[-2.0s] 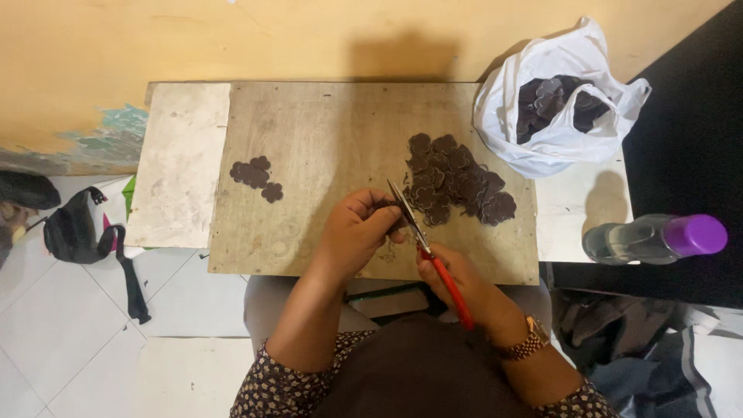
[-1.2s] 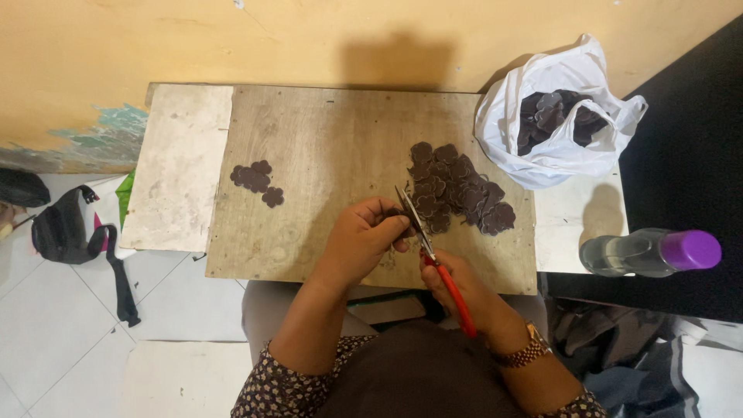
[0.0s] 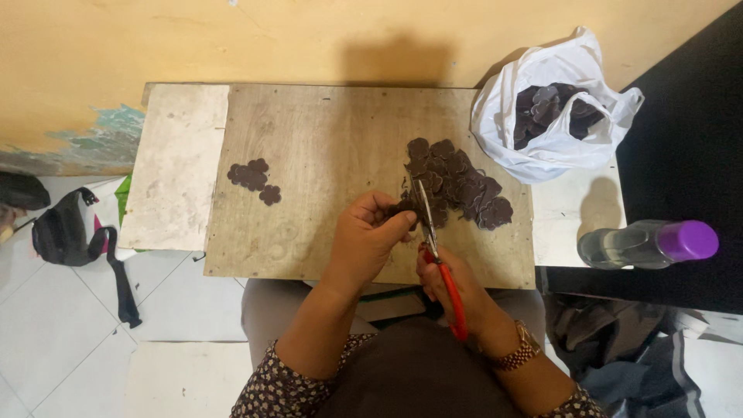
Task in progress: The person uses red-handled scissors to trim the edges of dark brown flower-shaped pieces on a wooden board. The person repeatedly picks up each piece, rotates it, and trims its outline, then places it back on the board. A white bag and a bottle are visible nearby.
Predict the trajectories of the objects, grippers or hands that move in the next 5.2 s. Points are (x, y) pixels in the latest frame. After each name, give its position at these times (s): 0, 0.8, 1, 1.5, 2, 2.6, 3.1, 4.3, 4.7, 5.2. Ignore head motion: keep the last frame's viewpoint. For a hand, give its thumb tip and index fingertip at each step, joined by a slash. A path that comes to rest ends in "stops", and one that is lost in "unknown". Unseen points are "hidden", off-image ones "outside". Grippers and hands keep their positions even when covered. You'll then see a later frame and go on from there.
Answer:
left hand: (409, 215)/(403, 212) (404, 212)/(392, 179) (402, 211)/(390, 178) (408, 216)/(394, 185) (404, 212)/(390, 183) (404, 219)/(391, 190) (408, 220)/(394, 194) (407, 217)/(390, 193) (410, 221)/(395, 197) (411, 221)/(396, 197)
right hand: (426, 264)/(421, 275) (423, 262)/(420, 278) (421, 262)/(417, 276) (423, 263)/(419, 274) (420, 263)/(420, 277) (420, 273)/(416, 276) (419, 276)/(416, 273) (417, 278)/(413, 273) (424, 275)/(414, 273) (422, 269)/(416, 277)

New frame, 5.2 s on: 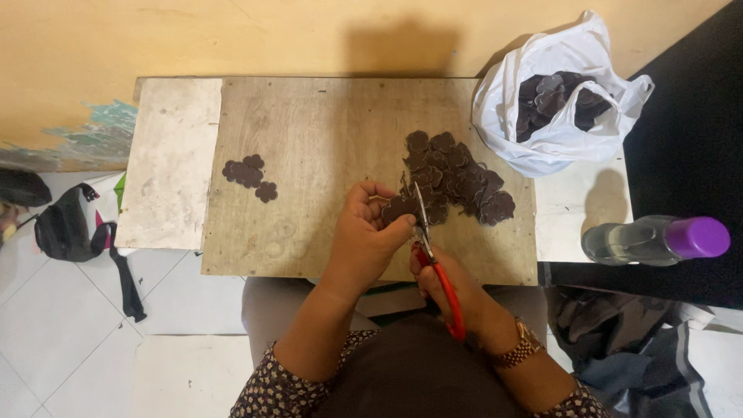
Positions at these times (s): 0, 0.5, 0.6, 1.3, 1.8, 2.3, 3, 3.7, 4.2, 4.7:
left hand: (410, 218)/(394, 194) (403, 220)/(386, 192) (402, 220)/(385, 192) (396, 220)/(379, 192) (399, 221)/(382, 195) (399, 222)/(383, 197) (404, 225)/(390, 204) (410, 221)/(408, 220) (409, 216)/(412, 214) (408, 223)/(405, 211)
right hand: (421, 268)/(415, 275) (420, 273)/(421, 279) (420, 274)/(422, 281) (420, 276)/(423, 283) (420, 279)/(420, 282) (419, 280)/(419, 281) (428, 284)/(423, 280) (434, 284)/(413, 277) (433, 281)/(421, 277) (427, 284)/(420, 280)

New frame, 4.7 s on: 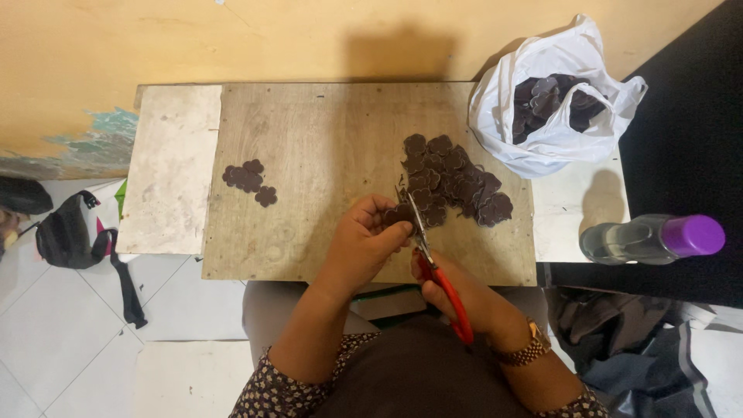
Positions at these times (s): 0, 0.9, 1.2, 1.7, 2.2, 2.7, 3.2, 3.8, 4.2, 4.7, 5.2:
red-handled scissors: (431, 265) (438, 262) (437, 261) (438, 260) (437, 257) (436, 256) (434, 256) (433, 259) (440, 250) (431, 261) (429, 265)
dark brown flower-shaped piece: (399, 216) (411, 223) (410, 224) (414, 223) (416, 224) (412, 224) (407, 225) (399, 224) (395, 208) (395, 212) (393, 219)
left hand: (407, 225)/(403, 214) (417, 228)/(416, 224) (410, 225)/(409, 220) (415, 223)/(414, 218) (417, 224)/(416, 219) (410, 223)/(411, 218) (405, 220)/(406, 218) (399, 220)/(399, 217) (398, 216)/(401, 213) (398, 219)/(401, 219) (397, 228)/(397, 231)
right hand: (427, 286)/(420, 282) (440, 282)/(412, 270) (438, 283)/(420, 279) (435, 279)/(421, 274) (431, 274)/(411, 255) (428, 272)/(426, 275) (426, 268)/(429, 276) (424, 267)/(429, 282) (426, 263)/(425, 271) (419, 283)/(421, 281) (418, 291)/(420, 282)

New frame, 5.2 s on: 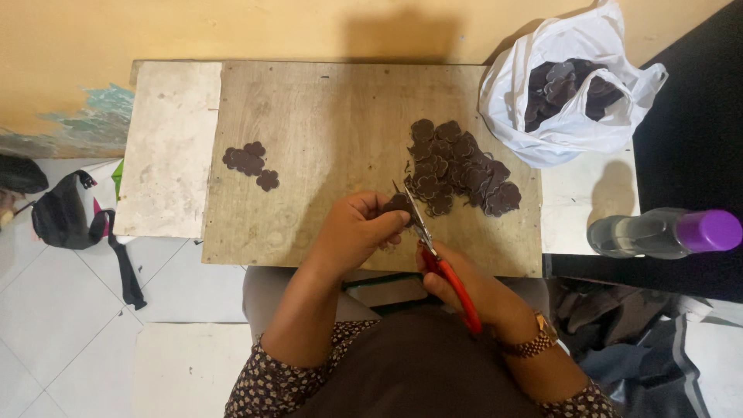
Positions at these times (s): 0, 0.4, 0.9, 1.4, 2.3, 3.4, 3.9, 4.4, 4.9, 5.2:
right hand: (422, 281)/(424, 271) (423, 282)/(425, 273) (426, 274)/(430, 277) (425, 267)/(429, 272) (428, 270)/(430, 278) (427, 280)/(427, 276) (424, 278)/(424, 274) (427, 276)/(428, 277) (434, 282)/(419, 273) (438, 278)/(423, 274)

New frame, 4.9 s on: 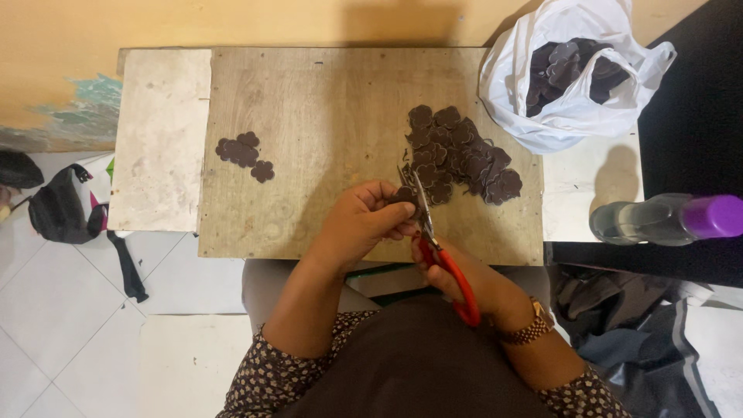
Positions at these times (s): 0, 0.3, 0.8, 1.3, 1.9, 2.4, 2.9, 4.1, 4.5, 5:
dark brown flower-shaped piece: (405, 199) (404, 196) (404, 197) (399, 202) (403, 199) (414, 204) stops
left hand: (407, 205)/(407, 205) (406, 201)/(407, 202) (408, 204)/(408, 201) (404, 211)/(389, 192) (405, 205)/(393, 191) (416, 210)/(416, 203) (415, 206)/(413, 200) (416, 205)/(416, 198) (414, 205)/(415, 201) (413, 198)/(411, 194)
right hand: (433, 273)/(419, 264) (437, 269)/(422, 265) (432, 274)/(421, 261) (429, 280)/(422, 264) (429, 278)/(422, 263) (441, 273)/(416, 259) (442, 270)/(417, 254) (439, 270)/(418, 254) (439, 270)/(423, 262) (428, 257)/(422, 256)

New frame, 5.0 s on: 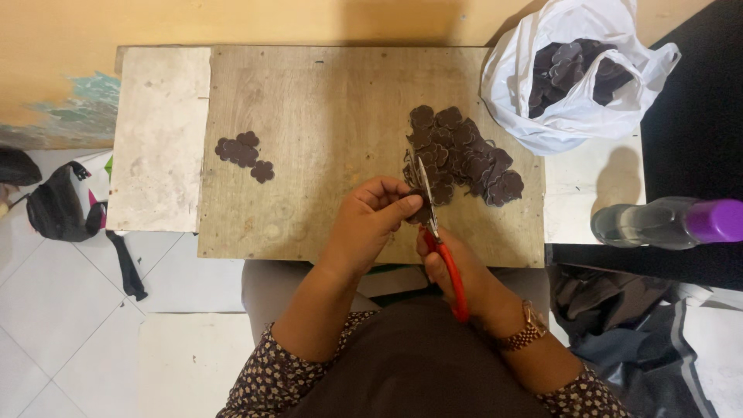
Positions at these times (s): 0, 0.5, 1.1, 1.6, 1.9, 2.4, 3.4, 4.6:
dark brown flower-shaped piece: (418, 207) (413, 205) (402, 207) (403, 208) (403, 207) (402, 207) (396, 201) (396, 192)
left hand: (414, 199)/(412, 196) (406, 196)/(412, 192) (405, 203)/(399, 190) (408, 204)/(401, 194) (408, 202)/(399, 194) (408, 202)/(398, 194) (402, 203)/(397, 188) (402, 200)/(393, 182)

